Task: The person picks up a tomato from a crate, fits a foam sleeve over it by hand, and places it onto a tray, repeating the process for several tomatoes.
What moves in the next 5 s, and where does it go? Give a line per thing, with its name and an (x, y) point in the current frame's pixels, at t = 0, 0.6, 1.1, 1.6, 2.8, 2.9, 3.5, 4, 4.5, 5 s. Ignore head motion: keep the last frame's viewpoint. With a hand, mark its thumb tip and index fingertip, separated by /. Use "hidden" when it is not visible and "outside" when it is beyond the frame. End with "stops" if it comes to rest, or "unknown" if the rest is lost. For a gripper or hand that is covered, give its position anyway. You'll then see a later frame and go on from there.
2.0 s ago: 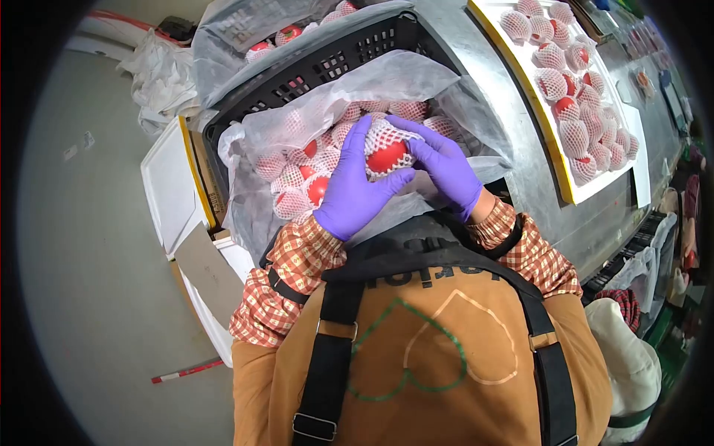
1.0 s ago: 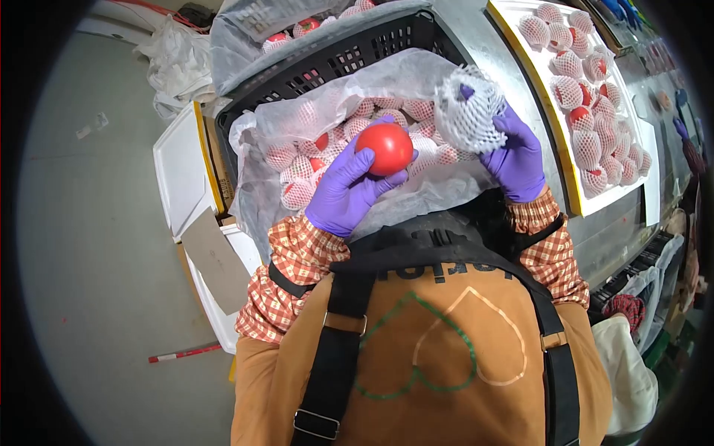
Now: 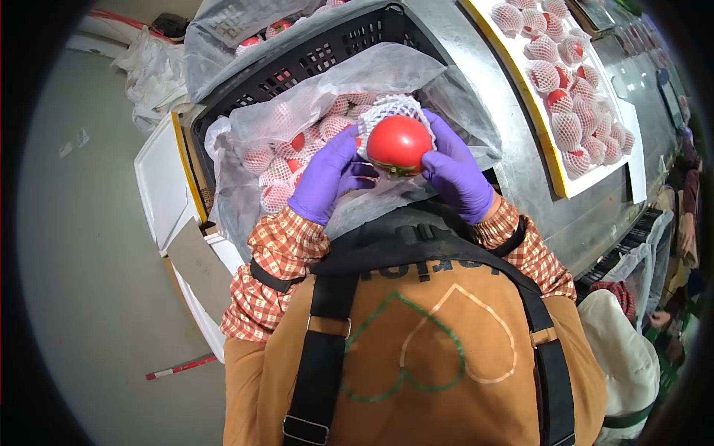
red tomato: (399, 145) (431, 129) (429, 119) (534, 67) hidden hidden hidden hidden hidden hidden
white foam net sleeve: (393, 114) (392, 126) (436, 119) (534, 67) hidden hidden hidden hidden hidden hidden
translucent crate liner: (340, 81) (340, 81) (340, 81) (340, 81) (325, 68) (319, 68) (301, 52) (303, 55) (307, 61) (299, 68)
left hand: (353, 138)/(370, 131) (377, 139)/(378, 102) (431, 153)/(405, 74) (362, 165)/(356, 128) (279, 110)/(267, 103) (264, 123)/(251, 109) (214, 121)/(197, 108) (215, 113)/(211, 105) (202, 130)/(204, 113) (176, 133)/(167, 122)
right hand: (422, 154)/(407, 111) (457, 132)/(427, 108) (460, 116)/(432, 102) (555, 79)/(529, 68) (404, 122)/(385, 99) (378, 130)/(363, 105) (393, 4)/outside (413, 1)/outside (426, 18)/(408, 18) (466, 45)/(452, 35)

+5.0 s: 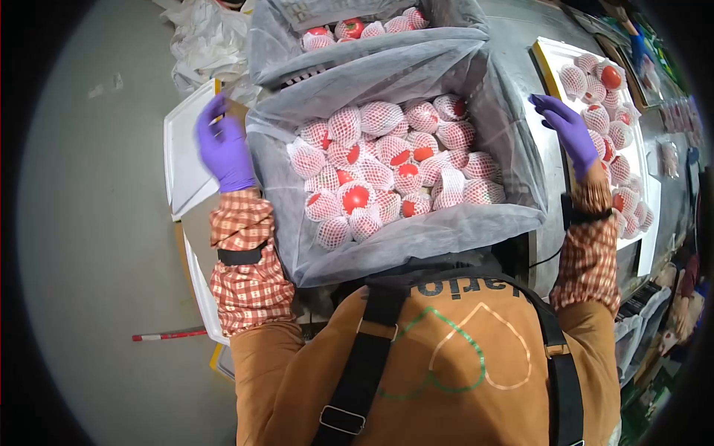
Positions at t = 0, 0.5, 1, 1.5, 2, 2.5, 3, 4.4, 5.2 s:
red tomato: (345, 125) (347, 120) (398, 149) (428, 183) (429, 211) (409, 195) (423, 192) (551, 147) hidden
white foam net sleeve: (345, 125) (347, 120) (398, 149) (428, 183) (451, 175) (483, 207) (488, 176) (549, 145) hidden
left hand: (237, 115)/(228, 100) (362, 135)/(336, 115) (383, 152)/(383, 133) (419, 200)/(421, 175) (431, 230)/(422, 178) (367, 172)/(427, 172) (446, 218)/(416, 161) (497, 221)/(519, 179) (312, 152)/(303, 148)
right hand: (543, 112)/(532, 96) (475, 214)/(460, 195) (459, 195)/(452, 156) (420, 206)/(441, 147) (470, 173)/(465, 154) (533, 185)/(498, 171) (494, 205)/(485, 164) (554, 153)/(560, 131) (514, 187)/(513, 158)

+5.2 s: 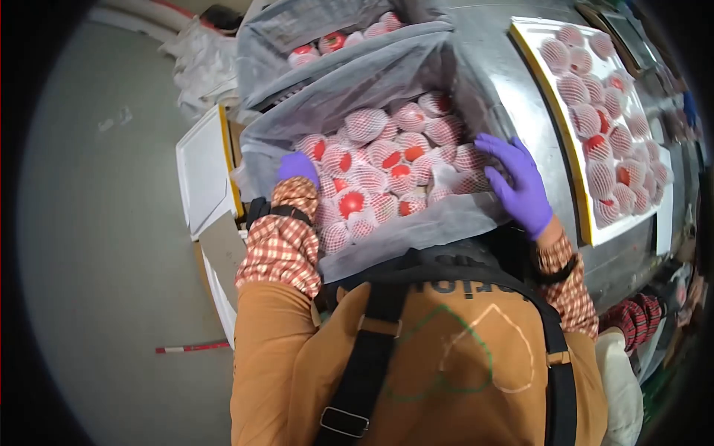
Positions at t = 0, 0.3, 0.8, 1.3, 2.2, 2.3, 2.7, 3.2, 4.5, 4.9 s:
red tomato: (303, 173) (303, 174) (393, 180) (393, 207) (381, 198) (383, 193) (442, 198) (488, 190) hidden hidden
white foam net sleeve: (303, 173) (303, 174) (391, 177) (429, 186) (478, 162) (469, 166) (468, 172) (454, 194) hidden hidden
red tomato: (365, 125) (365, 125) (365, 125) (365, 125) (365, 125) (365, 125) (365, 125) (365, 125) (371, 132) (404, 151)
white foam net sleeve: (365, 125) (365, 125) (365, 125) (365, 125) (365, 125) (365, 125) (365, 125) (365, 125) (371, 132) (404, 151)
left hand: (308, 164)/(300, 161) (327, 179)/(310, 164) (394, 203)/(379, 148) (396, 225)/(392, 161) (387, 198)/(394, 166) (406, 206)/(392, 163) (414, 217)/(411, 156) (442, 190)/(453, 173) (367, 145)/(364, 116) (402, 149)/(401, 144)
right hand: (492, 169)/(485, 141) (475, 189)/(468, 164) (398, 181)/(396, 142) (441, 166)/(429, 149) (490, 187)/(487, 146) (474, 194)/(473, 154) (437, 224)/(450, 162) (517, 199)/(475, 167) (561, 159)/(562, 133) (415, 196)/(434, 134)

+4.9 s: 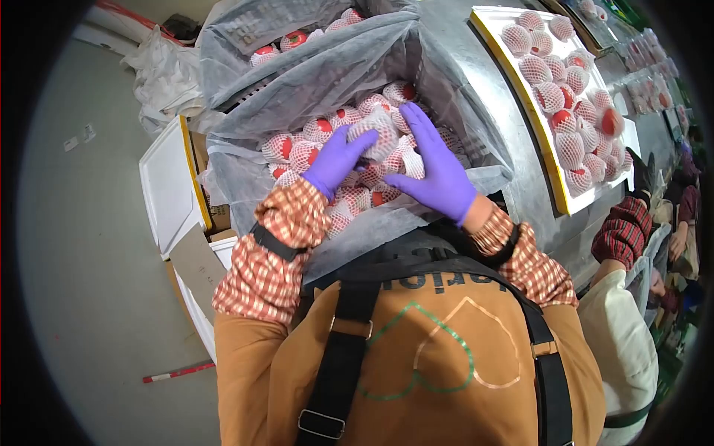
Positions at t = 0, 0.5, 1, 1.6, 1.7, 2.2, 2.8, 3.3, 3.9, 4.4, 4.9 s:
red tomato: (374, 136) (373, 162) (361, 160) (370, 155) (376, 156) (447, 156) (482, 167) (510, 118) hidden hidden hidden
white foam net sleeve: (374, 136) (379, 145) (436, 162) (439, 135) (431, 138) (435, 131) (460, 137) (510, 118) hidden hidden hidden
left hand: (373, 131)/(370, 130) (394, 179)/(358, 131) (318, 147)/(378, 141) (397, 173)/(362, 130) (399, 175)/(362, 126) (382, 164)/(378, 133) (431, 163)/(437, 142) (480, 162)/(504, 120) (302, 164)/(289, 142) (309, 152)/(306, 139) (328, 174)/(310, 143)
right hand: (391, 175)/(406, 112) (397, 150)/(382, 125) (476, 151)/(443, 139) (453, 169)/(442, 126) (440, 174)/(431, 130) (479, 152)/(439, 136) (512, 169)/(460, 141) (508, 127)/(508, 94) (567, 126)/(560, 111) (445, 161)/(431, 145) (431, 164)/(422, 141)

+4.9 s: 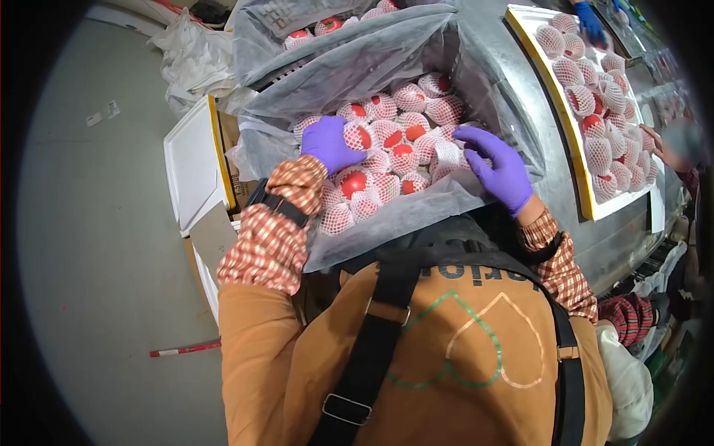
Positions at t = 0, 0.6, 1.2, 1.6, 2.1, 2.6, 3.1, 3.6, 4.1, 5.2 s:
red tomato in foam net: (338, 143) (412, 156) (425, 158) (330, 33) outside hidden hidden hidden hidden hidden
red tomato: (307, 128) (307, 128) (307, 128) (307, 128) (307, 128) (314, 126) (386, 117) (409, 141) (394, 142) (467, 159)
white foam net sleeve: (307, 128) (307, 128) (307, 128) (307, 128) (307, 128) (314, 124) (393, 113) (422, 124) (462, 156) (493, 130)
left hand: (362, 158)/(345, 126) (438, 180)/(391, 122) (437, 181)/(408, 115) (351, 42)/(302, 18) (326, 125)/(300, 122) (328, 131)/(296, 128) (399, 130)/(385, 108) (433, 160)/(397, 113) (348, 118)/(405, 116) (448, 152)/(455, 149)
right hand: (468, 154)/(461, 131) (432, 138)/(415, 123) (459, 140)/(446, 112) (448, 164)/(439, 129) (454, 165)/(438, 147) (457, 165)/(443, 148) (445, 149)/(450, 113) (439, 138)/(430, 120) (492, 172)/(483, 137) (468, 190)/(484, 130)

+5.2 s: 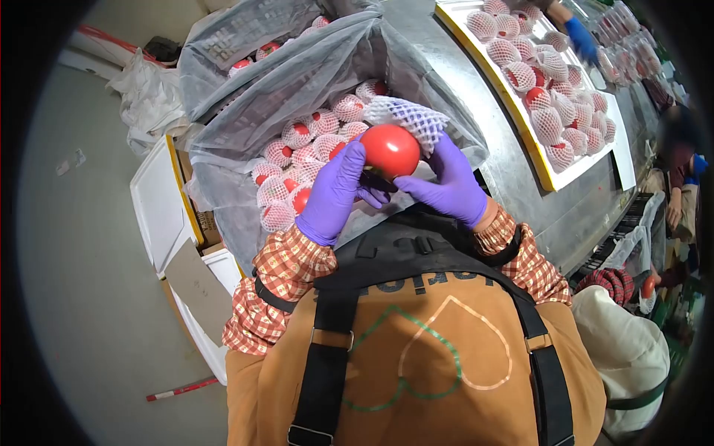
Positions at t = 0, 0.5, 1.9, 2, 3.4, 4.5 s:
red tomato: (389, 152) (433, 147) (422, 138) (423, 136) hidden hidden
white foam net sleeve: (408, 118) (404, 144) (426, 138) (426, 136) hidden hidden
red tomato in foam net: hidden hidden hidden hidden (396, 176) (229, 42)
left hand: (367, 149)/(382, 146) (392, 150)/(408, 137) (423, 165)/(427, 97) (426, 160)/(428, 96) (389, 186)/(400, 157) (262, 50)/(207, 40)
right hand: (396, 182)/(401, 120) (467, 149)/(429, 130) (442, 131)/(417, 118) (444, 132)/(419, 119) (441, 140)/(429, 115) (426, 127)/(417, 103)

